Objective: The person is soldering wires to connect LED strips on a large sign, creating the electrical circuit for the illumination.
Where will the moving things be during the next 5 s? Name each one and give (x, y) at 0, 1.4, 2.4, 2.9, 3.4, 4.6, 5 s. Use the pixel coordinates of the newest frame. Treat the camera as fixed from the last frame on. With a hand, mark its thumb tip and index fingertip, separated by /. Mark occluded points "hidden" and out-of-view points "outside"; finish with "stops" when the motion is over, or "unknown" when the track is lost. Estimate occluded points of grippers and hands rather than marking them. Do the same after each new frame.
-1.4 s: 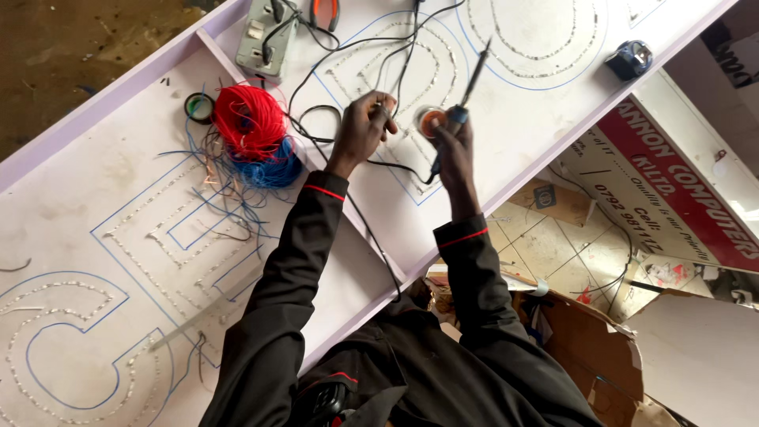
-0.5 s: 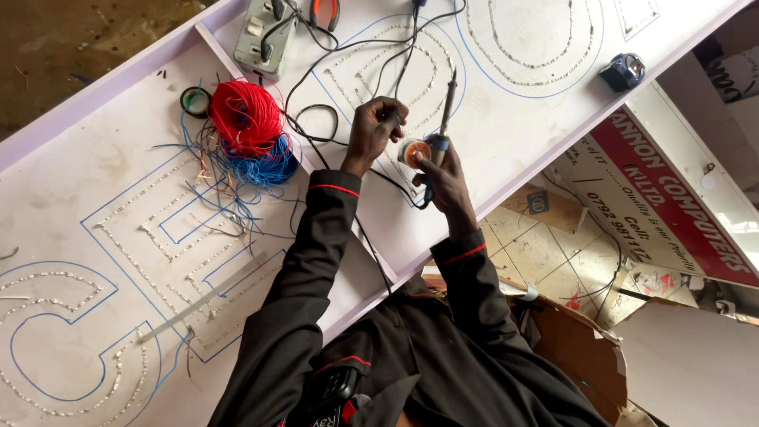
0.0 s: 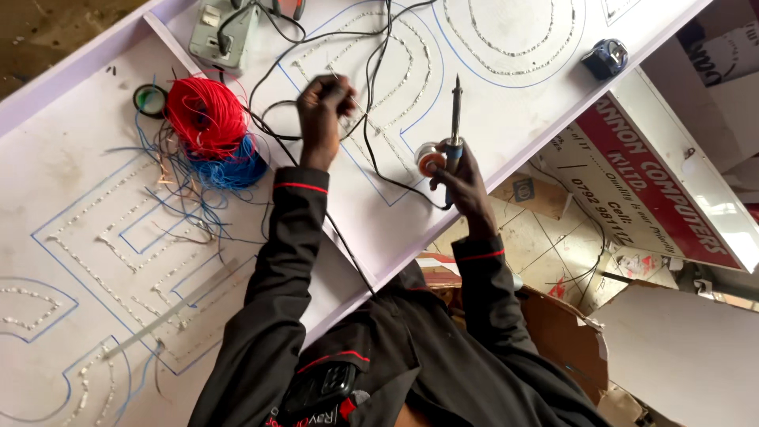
blue-handled soldering iron: (454, 148) (455, 131) (445, 133) (317, 131) (303, 139) (314, 122) (335, 101)
spool of solder wire: (431, 161) (472, 112) stops
bundle of red and blue wire coils: (213, 130) (213, 130) (213, 130) (213, 130) (215, 120) (191, 95) (278, 130)
left hand: (345, 81)/(345, 83) (424, 115)/(415, 115) (372, 111)/(367, 114) (219, 154)/(234, 123) (251, 166)/(218, 116) (175, 91)/(173, 85) (267, 147)/(291, 102)
right hand: (429, 166)/(439, 148) (428, 140)/(441, 131) (420, 143)/(431, 135) (297, 159)/(303, 140) (287, 163)/(288, 148) (287, 147)/(295, 121) (297, 102)/(313, 88)

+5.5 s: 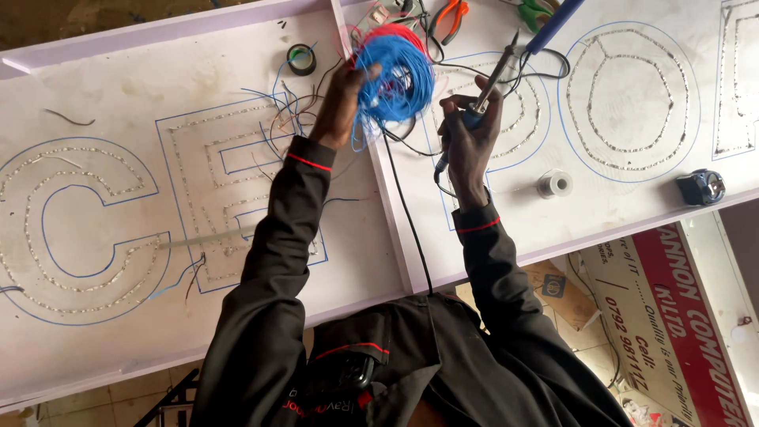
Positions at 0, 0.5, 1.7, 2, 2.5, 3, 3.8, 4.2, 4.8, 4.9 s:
blue-handled soldering iron: (476, 113) (439, 105) (300, 47) (308, 54) (314, 73) (316, 81) (365, 86) (368, 94) (365, 87) (364, 87)
bundle of red and blue wire coils: (393, 74) (349, 52) (222, 44) stops
left hand: (379, 69)/(392, 46) (322, 40)/(327, 23) (179, 69)/(121, 51) (264, 111)/(281, 62) (256, 104)/(278, 92) (275, 74)/(272, 75) (259, 31)/(258, 43) (231, 29)/(234, 40) (280, 92)/(300, 79) (311, 110)/(305, 83)
right hand: (448, 103)/(473, 84) (414, 97)/(434, 67) (280, 58)/(288, 18) (300, 67)/(295, 20) (308, 90)/(295, 40) (293, 92)/(297, 54) (338, 92)/(365, 44) (340, 102)/(365, 51) (344, 100)/(362, 109) (343, 100)/(364, 109)

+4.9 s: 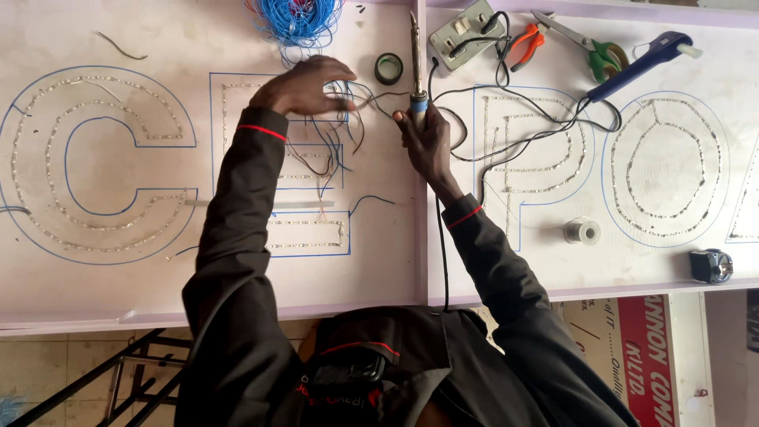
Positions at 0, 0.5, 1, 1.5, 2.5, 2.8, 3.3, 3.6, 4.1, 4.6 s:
blue-handled soldering iron: (419, 103) (419, 104) (423, 104) (427, 112) (426, 117) (434, 119) (438, 117) (470, 125) (605, 163) (682, 261)
bunch of short wire offcuts: (336, 121) (341, 133) (330, 114) (335, 145) (330, 156) (363, 176) (371, 197) (379, 180) (515, 181) (635, 170)
left hand: (356, 110)/(355, 80) (356, 118)/(357, 119) (340, 90)/(355, 89) (335, 163)/(344, 142) (321, 168)/(324, 164) (353, 182)/(355, 183) (353, 206)/(368, 203) (370, 183)/(376, 189) (505, 182)/(509, 188) (598, 201)/(664, 167)
right hand: (395, 111)/(411, 124) (395, 110)/(407, 124) (399, 110)/(408, 121) (403, 116)/(404, 117) (406, 120)/(405, 124) (413, 122)/(409, 128) (418, 122)/(414, 129) (449, 128)/(443, 136) (586, 157)/(563, 163) (669, 244)/(643, 248)

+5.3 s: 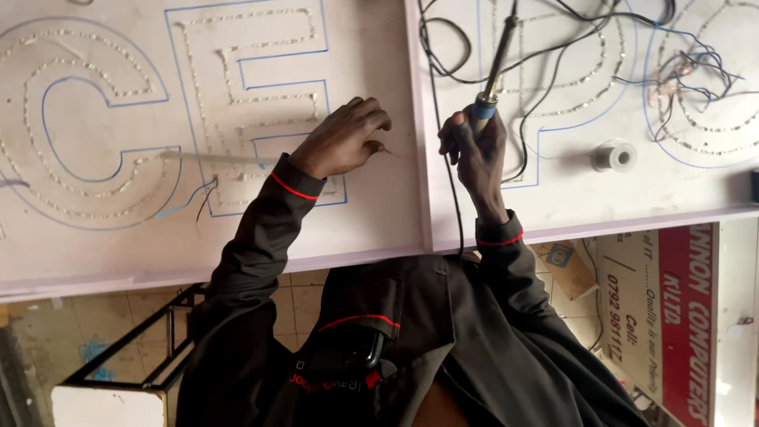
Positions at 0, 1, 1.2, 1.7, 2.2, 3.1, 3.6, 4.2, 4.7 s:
blue-handled soldering iron: (484, 108) (588, 113) (757, 131) outside (748, 146) (701, 129) (720, 135) (734, 154) (745, 82)
spool of solder wire: (615, 157) (615, 157) (615, 157) (615, 157) (615, 157) (677, 116) (719, 87) (731, 88) (730, 79)
single short blue wire: (387, 151) (601, 117) (670, 106) (725, 129) hidden hidden hidden hidden hidden
left hand: (383, 148)/(385, 133) (549, 117)/(547, 117) (692, 98)/(678, 100) (756, 119)/(758, 122) (716, 104)/(715, 101) (643, 112)/(643, 119) (672, 87)/(678, 86) (668, 149)/(670, 148) (712, 55)/(713, 53)
right hand: (458, 112)/(455, 121) (547, 129)/(556, 123) (693, 145)/(713, 139) outside (699, 148)/(716, 149) (675, 136)/(678, 132) (678, 143)/(692, 145) (689, 154)/(702, 157) (714, 89)/(716, 85)

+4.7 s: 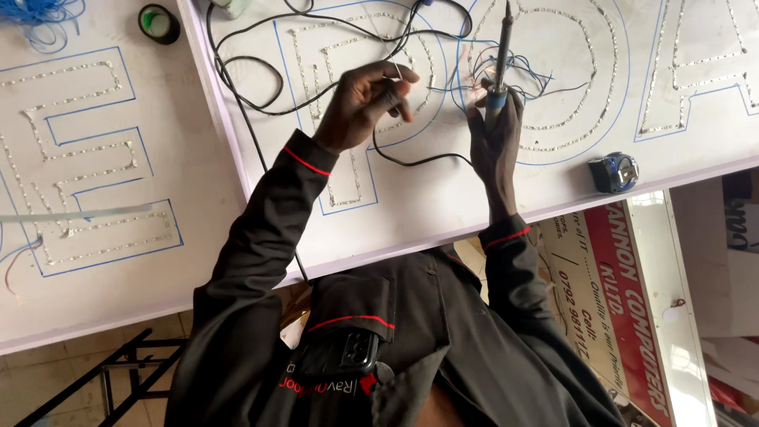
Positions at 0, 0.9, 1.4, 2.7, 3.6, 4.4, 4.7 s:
blue-handled soldering iron: (496, 100) (504, 114) (479, 139) (510, 136) (529, 147) (500, 111) (498, 116)
spool of solder wire: (478, 100) (477, 107) (464, 114) (464, 114) (457, 89) (302, 94) (302, 94)
left hand: (407, 88)/(416, 84) (342, 132)/(349, 131) (423, 106)/(421, 109) (304, 51)/(311, 58) (458, 117)/(449, 121) (369, 147)/(372, 152) (378, 97)/(387, 102)
right hand: (474, 109)/(475, 105) (475, 120)/(477, 122) (456, 147)/(461, 142) (497, 187)/(495, 160) (516, 181)/(532, 154) (526, 136)/(518, 126) (517, 145)/(513, 132)

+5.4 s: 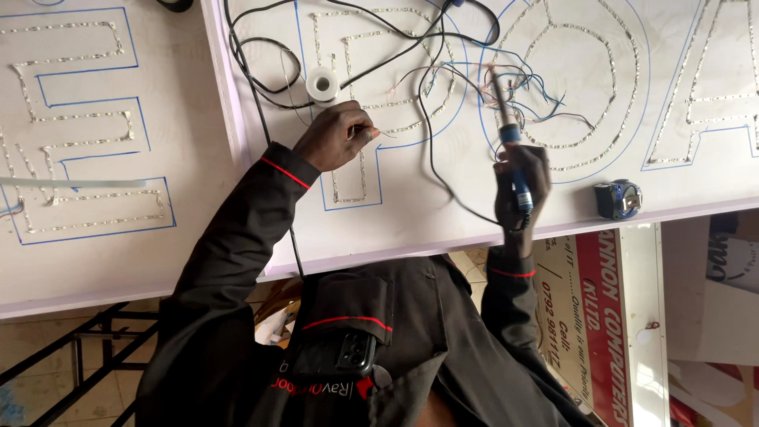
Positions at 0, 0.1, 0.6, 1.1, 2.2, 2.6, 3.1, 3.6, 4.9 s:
blue-handled soldering iron: (510, 135) (531, 139) (534, 146) (506, 140) (496, 136) (652, 60) (525, 97) (469, 131) (460, 156)
left hand: (373, 131)/(368, 135) (374, 131)/(374, 139) (476, 217)/(472, 221) (465, 92)/(454, 95) (448, 116)/(437, 118) (436, 109)/(428, 113) (381, 118)/(380, 125) (360, 138)/(355, 140) (357, 137)/(351, 138)
right hand: (497, 159)/(508, 146) (518, 162)/(537, 145) (525, 138)/(534, 145) (545, 119)/(510, 128) (525, 135)/(494, 137) (662, 101)/(651, 61) (568, 96)/(541, 89) (492, 113)/(481, 122) (476, 157)/(474, 155)

